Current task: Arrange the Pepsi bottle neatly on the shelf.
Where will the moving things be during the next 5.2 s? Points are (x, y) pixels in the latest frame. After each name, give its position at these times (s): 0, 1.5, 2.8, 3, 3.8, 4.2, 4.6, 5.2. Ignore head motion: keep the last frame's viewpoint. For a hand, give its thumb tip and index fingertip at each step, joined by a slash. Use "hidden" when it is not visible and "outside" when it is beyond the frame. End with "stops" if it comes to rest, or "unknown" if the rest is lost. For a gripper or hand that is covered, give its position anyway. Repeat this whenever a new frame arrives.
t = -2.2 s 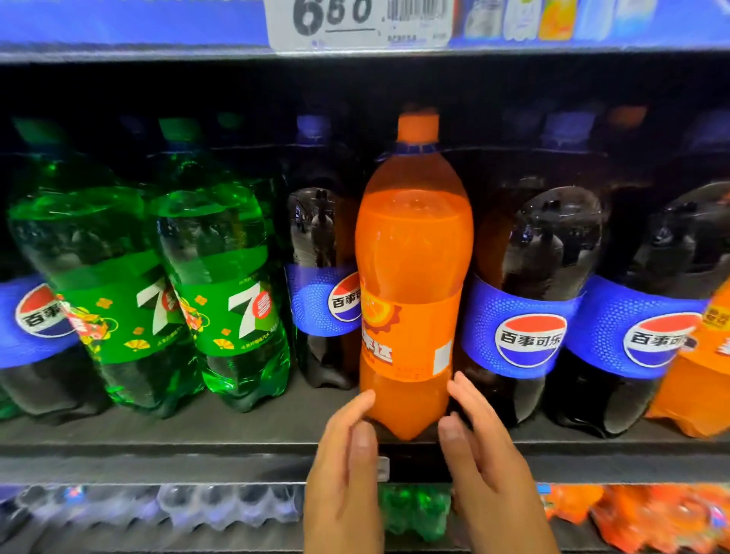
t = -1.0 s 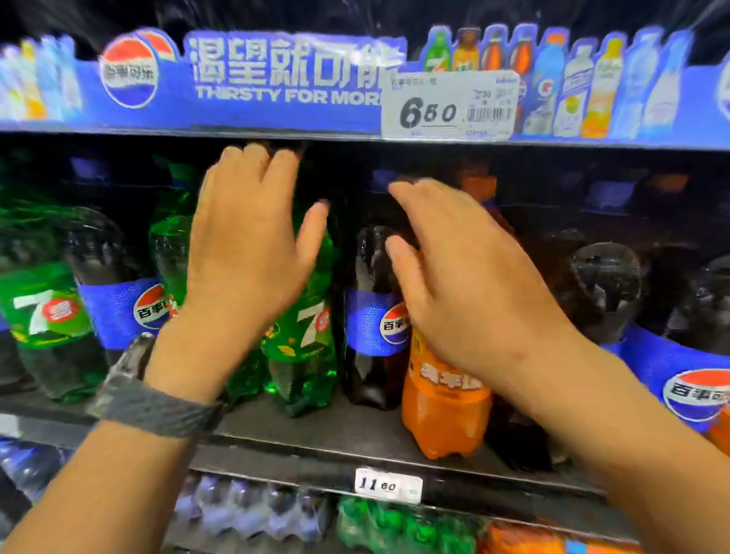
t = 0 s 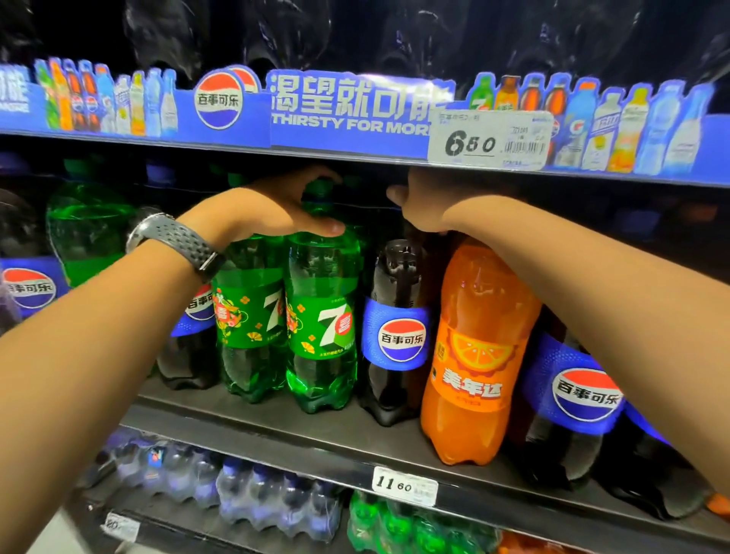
large Pepsi bottle: (398, 314) (406, 337) stops
large green 7Up bottle: (323, 299) (318, 314) stops
large Pepsi bottle: (188, 320) (188, 320) (101, 261) (102, 261) (150, 276) (167, 281) stops
large green 7Up bottle: (89, 240) (89, 240) (41, 256) (43, 256) (58, 263) (58, 263) (81, 274) (95, 269)
large Pepsi bottle: (23, 263) (23, 263) (23, 263) (23, 263) (23, 263) outside (12, 253) outside
left hand: (344, 229)/(344, 180) (159, 205)/(148, 167) (110, 195)/(103, 151) (108, 194)/(103, 146) (88, 192)/(94, 146) (41, 320)/outside (83, 325)/(16, 294) (56, 313)/outside
right hand: (398, 187)/(413, 201) (248, 201)/(259, 154) (93, 208)/(154, 176) (84, 205)/(143, 180) (96, 215)/(159, 153) (18, 184)/(65, 143) (42, 218)/(71, 166) (56, 203)/(80, 139)

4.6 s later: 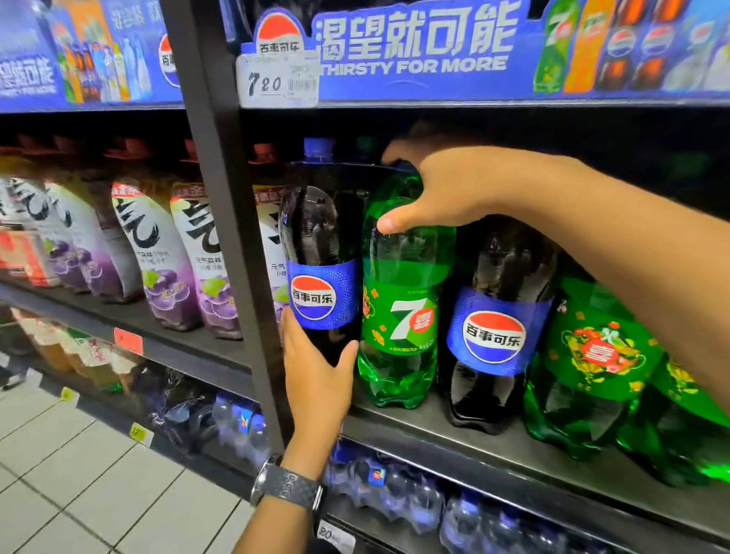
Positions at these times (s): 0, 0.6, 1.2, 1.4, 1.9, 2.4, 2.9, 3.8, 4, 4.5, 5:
large green 7Up bottle: (690, 394) (690, 394) (690, 394) (690, 394) (690, 394) (690, 394) (690, 394) outside outside outside outside
large green 7Up bottle: (593, 343) (593, 343) (613, 312) (619, 311) (630, 311) (648, 312) (680, 314) outside stops
large Pepsi bottle: (322, 263) (320, 266) (351, 289) (351, 289) (351, 289) (351, 289) (351, 289) (351, 289) (351, 289) (351, 289) hidden
left hand: (355, 342)/(289, 304) (354, 334)/(298, 292) (649, 486)/(593, 396) (644, 479)/(605, 391) (694, 488)/(622, 380) (667, 473)/(621, 375) (673, 471)/(636, 384) outside outside (725, 520)/outside (704, 261)/(712, 139)
right hand: (377, 223)/(383, 153) (419, 204)/(424, 115) (626, 231)/(647, 144) (627, 230)/(647, 145) (597, 223)/(648, 136) (627, 233)/(662, 139) (701, 227)/(710, 133) outside outside outside outside

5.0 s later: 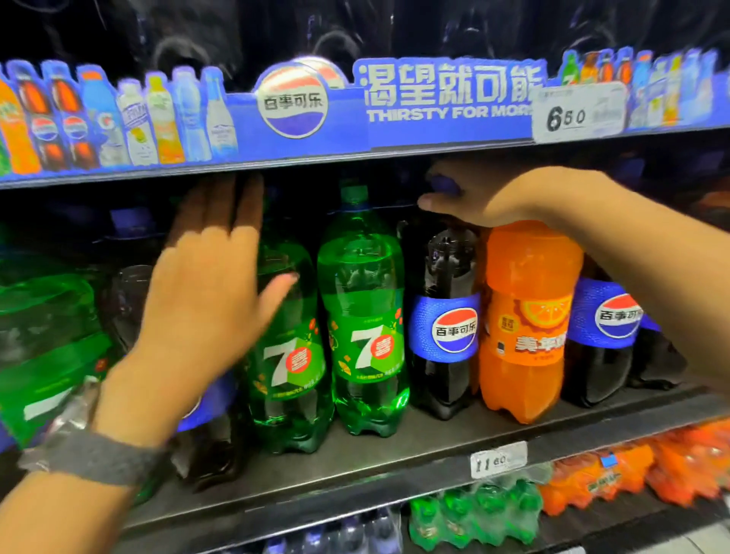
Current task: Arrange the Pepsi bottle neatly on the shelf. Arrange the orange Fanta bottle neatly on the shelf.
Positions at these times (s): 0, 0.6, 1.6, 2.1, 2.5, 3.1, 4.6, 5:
large orange Mirinda bottle: (528, 306) (528, 306) (528, 307) (536, 267) (607, 101) (607, 101) hidden hidden
large green 7Up bottle: (285, 337) (287, 327) (290, 341) (305, 351) hidden hidden hidden hidden
left hand: (287, 275)/(248, 188) (291, 260)/(258, 175) (308, 233)/(277, 219) (307, 292)/(288, 249) (377, 266)/(348, 256) unknown
right hand: (420, 197)/(440, 191) (426, 180)/(430, 178) (499, 196)/(497, 192) (506, 199)/(497, 193) (572, 177)/(563, 182) unknown

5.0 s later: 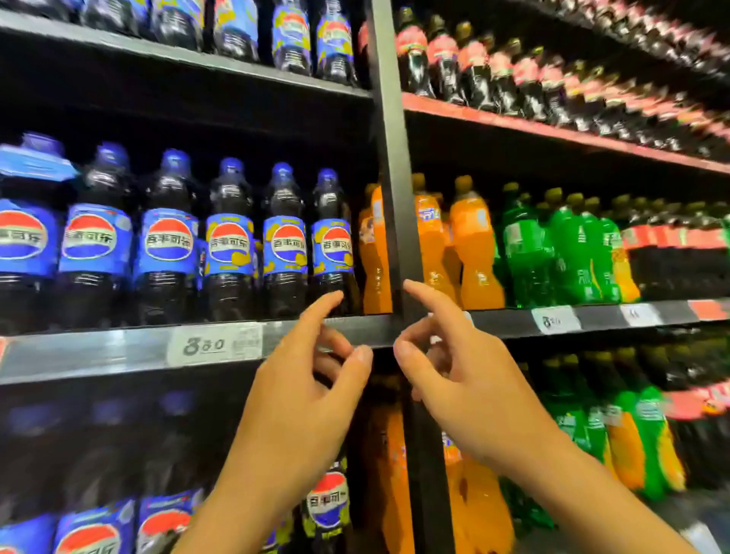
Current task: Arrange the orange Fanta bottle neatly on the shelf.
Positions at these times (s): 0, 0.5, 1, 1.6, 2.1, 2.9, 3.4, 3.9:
small orange Fanta bottle: (382, 246) (382, 246) (382, 246) (382, 246) (382, 246) (400, 251) (400, 249) (407, 253)
left hand: (369, 353)/(355, 291) (566, 304)/(529, 256) (568, 463)/(539, 426) (515, 226)/(496, 199) (453, 170)/(440, 148) (411, 198)/(398, 180) (407, 203)/(393, 175) (445, 182)/(421, 172)
right hand: (398, 347)/(402, 277) (562, 293)/(560, 239) (594, 444)/(572, 398) (551, 249)/(538, 223) (467, 189)/(458, 167) (420, 198)/(424, 181) (415, 197)/(421, 182) (475, 170)/(453, 165)

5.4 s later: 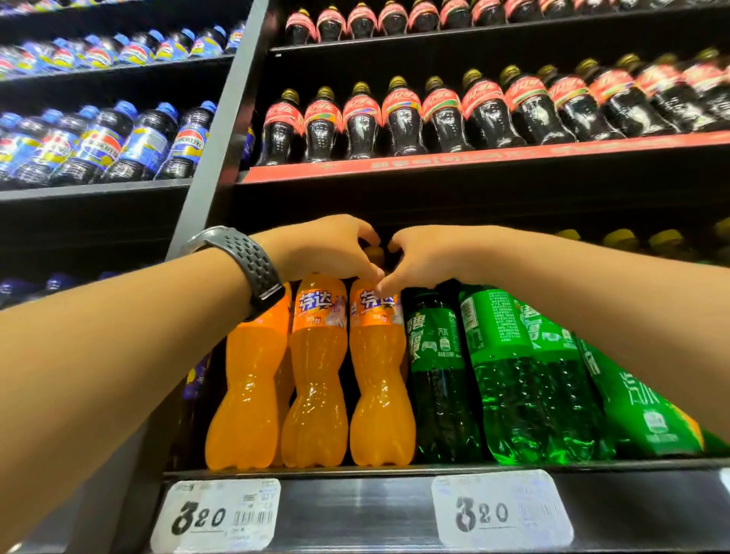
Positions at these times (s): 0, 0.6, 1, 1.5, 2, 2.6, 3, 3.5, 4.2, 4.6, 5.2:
small orange Fanta bottle: (253, 371) (253, 371) (253, 371) (253, 371) (253, 371) (251, 356) (260, 438) stops
small orange Fanta bottle: (317, 363) (317, 363) (317, 363) (312, 360) (338, 404) stops
small clear green Sprite bottle: (505, 360) (505, 360) (505, 360) (505, 360) (505, 360) (505, 360) (505, 360) (512, 349) (503, 355) (487, 357) (491, 357)
left hand: (390, 277)/(382, 235) (389, 274)/(376, 239) (351, 273)/(336, 242) (344, 273)/(338, 239) (318, 246)/(316, 222) (286, 271)/(280, 261) (336, 234)/(328, 218) (436, 254)/(419, 236) (439, 263)/(425, 259) (438, 256)/(412, 255) (438, 251)/(413, 254)
right hand: (371, 292)/(388, 258) (435, 238)/(438, 235) (418, 249)/(427, 229) (351, 299)/(375, 257) (369, 261)/(390, 261) (376, 263)/(395, 242) (475, 216)/(474, 211) (460, 252)/(472, 228) (470, 245)/(471, 247) (457, 248)/(457, 249) (440, 256)/(465, 251)

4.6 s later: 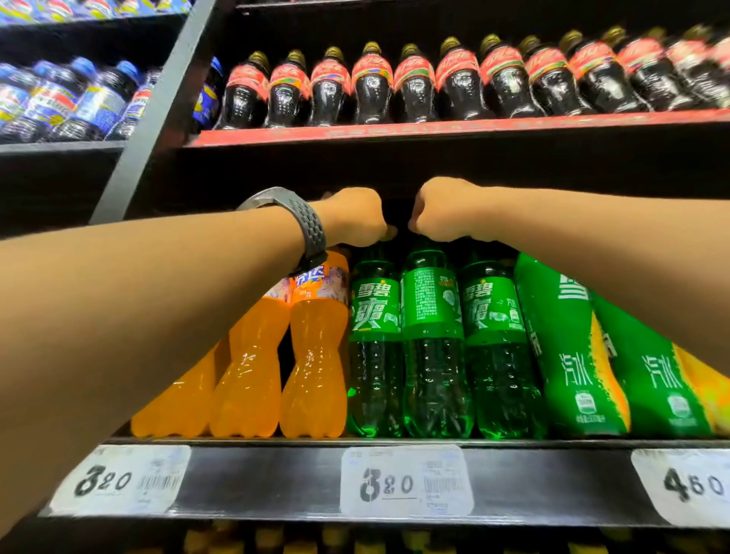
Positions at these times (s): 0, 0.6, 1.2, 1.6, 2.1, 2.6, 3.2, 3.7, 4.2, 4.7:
small clear green Sprite bottle: (375, 337) (377, 337) (378, 339) (376, 353) stops
left hand: (397, 232)/(373, 230) (397, 226)/(374, 229) (395, 234)/(385, 228) (463, 207)/(454, 204) (493, 234)/(471, 236) (489, 224)/(462, 226) (487, 217)/(455, 220) (481, 217)/(453, 230) (492, 214)/(464, 220) (494, 222)/(474, 224)
right hand: (417, 223)/(419, 225) (399, 232)/(427, 228) (405, 227)/(422, 226) (496, 201)/(497, 196) (512, 223)/(512, 223) (509, 222)/(516, 222) (503, 225)/(522, 221) (507, 221)/(516, 217) (503, 219)/(514, 220) (511, 219)/(516, 218)

